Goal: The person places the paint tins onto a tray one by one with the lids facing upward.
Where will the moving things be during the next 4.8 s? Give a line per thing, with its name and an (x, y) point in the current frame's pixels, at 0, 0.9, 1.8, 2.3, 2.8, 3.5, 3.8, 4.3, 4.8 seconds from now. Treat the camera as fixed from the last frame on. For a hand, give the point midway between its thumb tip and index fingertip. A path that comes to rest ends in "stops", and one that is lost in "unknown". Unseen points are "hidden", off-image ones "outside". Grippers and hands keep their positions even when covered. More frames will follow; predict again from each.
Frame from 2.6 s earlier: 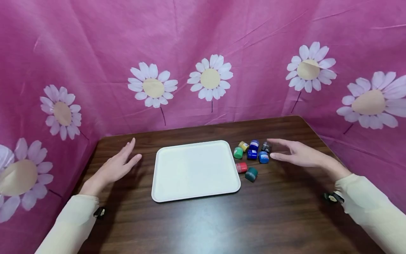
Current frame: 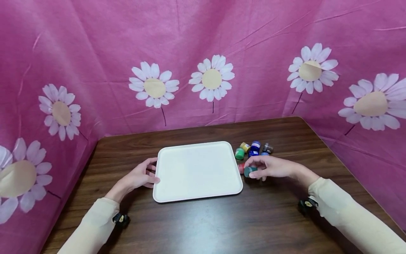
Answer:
dark green paint tin: (251, 172) (221, 155) (183, 157) (173, 152) (167, 153) stops
right hand: (252, 173) (222, 152) (185, 157) (173, 152) (167, 153) stops

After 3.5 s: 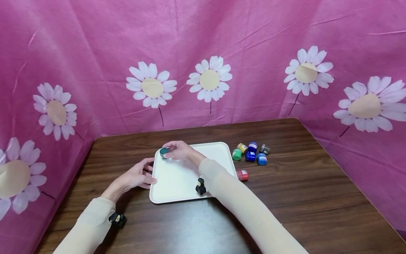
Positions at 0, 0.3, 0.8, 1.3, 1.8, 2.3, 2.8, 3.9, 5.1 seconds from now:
right hand: (165, 153) (165, 154) (165, 154) (165, 154) (167, 154) (183, 154) (231, 156) (245, 177) (245, 177)

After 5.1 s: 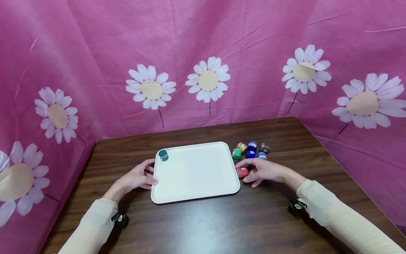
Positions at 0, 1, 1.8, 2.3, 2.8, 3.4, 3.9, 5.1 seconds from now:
red paint tin: (242, 172) (242, 171) (231, 161) (220, 156) (207, 152) (193, 150) (184, 151) (183, 152)
right hand: (245, 176) (244, 174) (233, 165) (222, 160) (209, 155) (195, 154) (185, 155) (183, 155)

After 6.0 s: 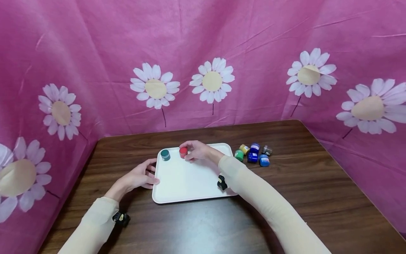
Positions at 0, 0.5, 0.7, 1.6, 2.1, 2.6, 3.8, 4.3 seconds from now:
right hand: (185, 155) (185, 154) (185, 155) (190, 151) (207, 141) (254, 132) (271, 151) (270, 151)

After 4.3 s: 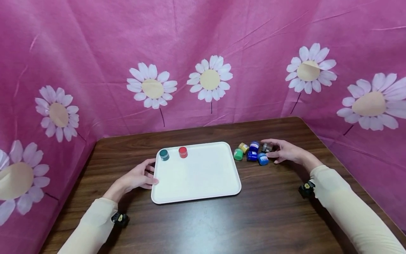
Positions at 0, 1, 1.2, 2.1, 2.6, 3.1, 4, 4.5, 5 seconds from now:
dark brown paint tin: (267, 147) (267, 148) (267, 148) (268, 147) (267, 147) (265, 144) (258, 139) (247, 138) (234, 139)
right hand: (269, 149) (269, 150) (270, 149) (271, 147) (271, 146) (270, 144) (263, 138) (251, 138) (238, 139)

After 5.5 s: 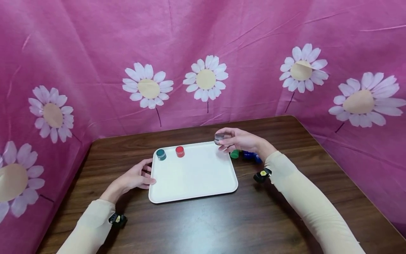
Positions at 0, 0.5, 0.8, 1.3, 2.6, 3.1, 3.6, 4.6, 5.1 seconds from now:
dark brown paint tin: (219, 139) (208, 143) (204, 145) (202, 145) (201, 148) stops
right hand: (222, 139) (211, 144) (206, 146) (202, 146) (202, 149) stops

